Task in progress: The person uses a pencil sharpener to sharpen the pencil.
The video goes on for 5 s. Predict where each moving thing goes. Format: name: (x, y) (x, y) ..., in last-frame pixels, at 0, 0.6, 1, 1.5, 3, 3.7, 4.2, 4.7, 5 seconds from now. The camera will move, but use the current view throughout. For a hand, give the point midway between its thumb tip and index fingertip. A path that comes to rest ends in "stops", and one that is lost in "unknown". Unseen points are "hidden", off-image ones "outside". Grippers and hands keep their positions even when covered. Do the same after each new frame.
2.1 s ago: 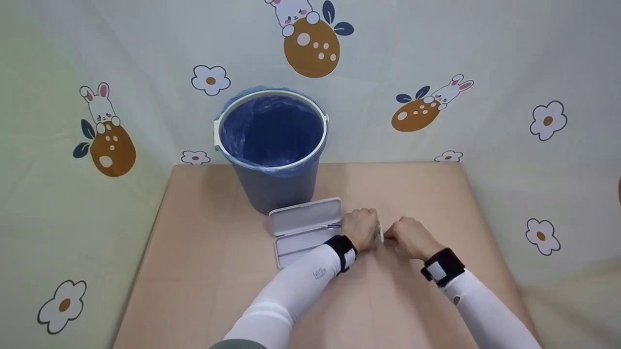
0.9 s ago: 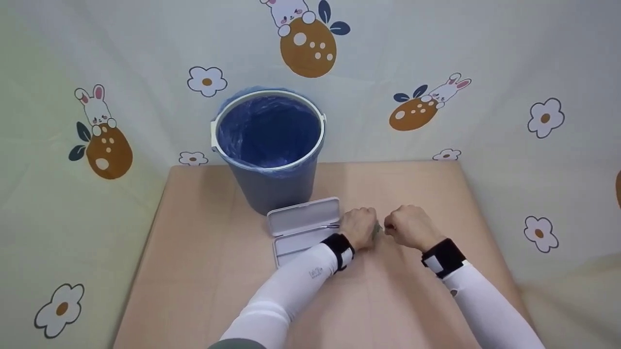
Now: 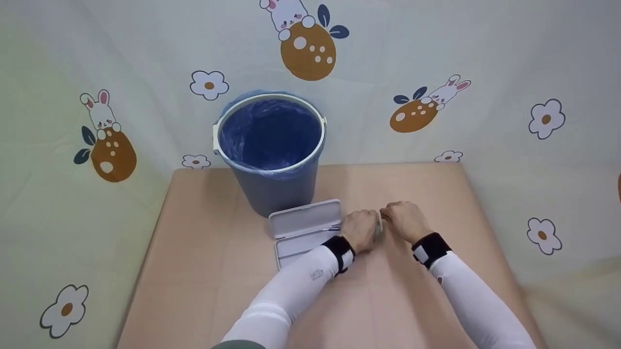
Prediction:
right hand: (380, 220) (383, 240) (383, 247) (387, 247) (385, 239) (387, 249) (387, 240) (383, 220) (380, 226)

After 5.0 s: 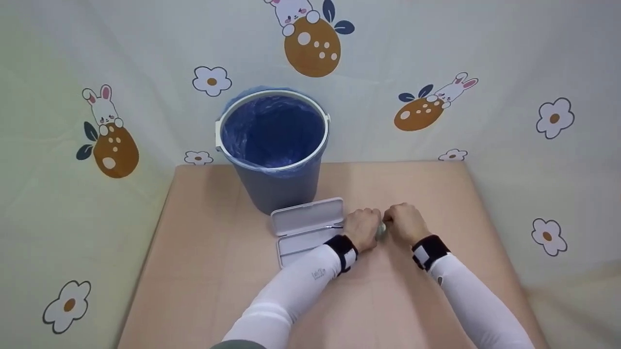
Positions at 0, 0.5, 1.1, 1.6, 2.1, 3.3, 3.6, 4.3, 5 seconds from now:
green hand-crank pencil sharpener: (379, 230) (379, 231) (378, 231) (379, 228) (379, 232) (379, 231) (379, 231) (368, 229) (363, 229)
dark pencil: (337, 227) (337, 227) (337, 227) (338, 227) (338, 228) (337, 227) (336, 228) (344, 227) (351, 226)
left hand: (369, 231) (371, 229) (370, 231) (369, 231) (370, 231) (370, 231) (373, 233) (350, 229) (348, 231)
right hand: (383, 225) (386, 246) (386, 233) (382, 225) (389, 248) (388, 240) (384, 241) (370, 231) (353, 234)

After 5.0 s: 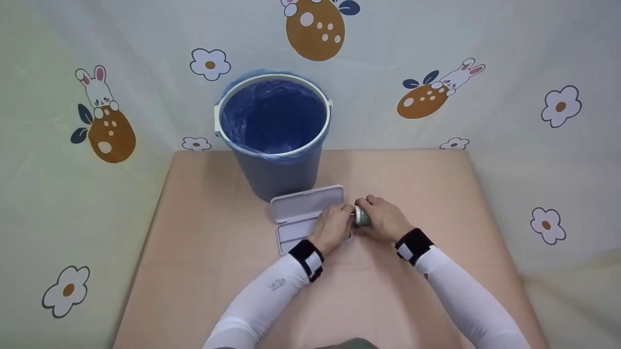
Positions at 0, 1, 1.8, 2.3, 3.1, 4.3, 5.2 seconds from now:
dark pencil: (351, 213) hidden (350, 217) (350, 216) (349, 215) (317, 213) (332, 213)
left hand: (348, 218) (347, 223) (345, 222) (345, 220) (342, 222) (313, 219) (331, 211)

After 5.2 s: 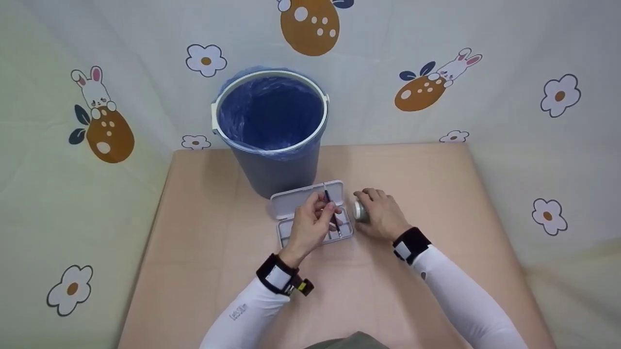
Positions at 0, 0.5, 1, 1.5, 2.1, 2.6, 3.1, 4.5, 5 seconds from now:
dark pencil: (331, 208) (330, 202) (339, 196) (341, 194) (329, 200) (317, 193) (320, 206) (320, 221) (319, 222)
left hand: (330, 206) (328, 203) (332, 212) (334, 214) (327, 205) (315, 199) (312, 211) (309, 227) (308, 226)
right hand: (352, 212) (335, 217) (339, 212) (341, 210) (330, 223) (330, 229) (336, 228) (357, 214) (358, 212)

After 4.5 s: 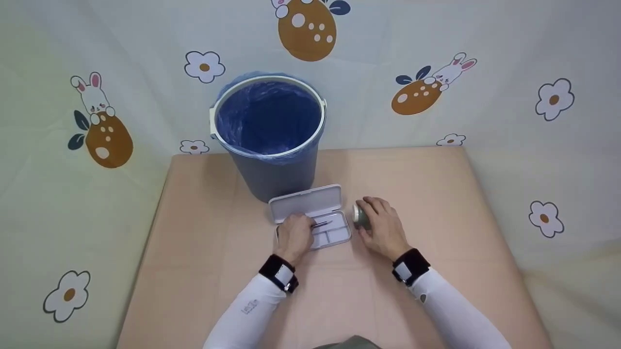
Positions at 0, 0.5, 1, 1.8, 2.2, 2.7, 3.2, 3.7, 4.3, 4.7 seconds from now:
green hand-crank pencil sharpener: (362, 216) (363, 214) (365, 208) (361, 193) (357, 195) (353, 201) (348, 204) stops
dark pencil: (318, 225) (317, 225) (312, 228) (299, 234) (299, 234) (299, 234) (299, 234) (299, 234) hidden hidden
left hand: (307, 231) (306, 230) (326, 227) (356, 208) (351, 204) (347, 205) stops
right hand: (356, 217) (356, 215) (358, 206) (354, 189) (350, 190) (348, 196) (352, 204) (351, 208) (345, 215) (347, 218)

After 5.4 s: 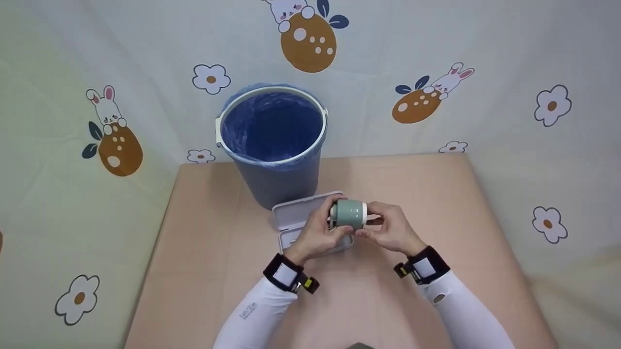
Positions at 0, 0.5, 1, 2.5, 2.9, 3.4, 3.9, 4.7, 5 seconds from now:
green hand-crank pencil sharpener: (349, 213) (350, 215) (342, 212) (327, 210) stops
clear shavings drawer: hidden (364, 221) (363, 217) (363, 209) (360, 191) (352, 158) (341, 136) (324, 116) (320, 116)
left hand: (347, 218) (348, 218) (340, 214) (324, 213) stops
right hand: (351, 225) (352, 227) (355, 224) (363, 214) (361, 196) (354, 163) (341, 140) (320, 121) (316, 121)

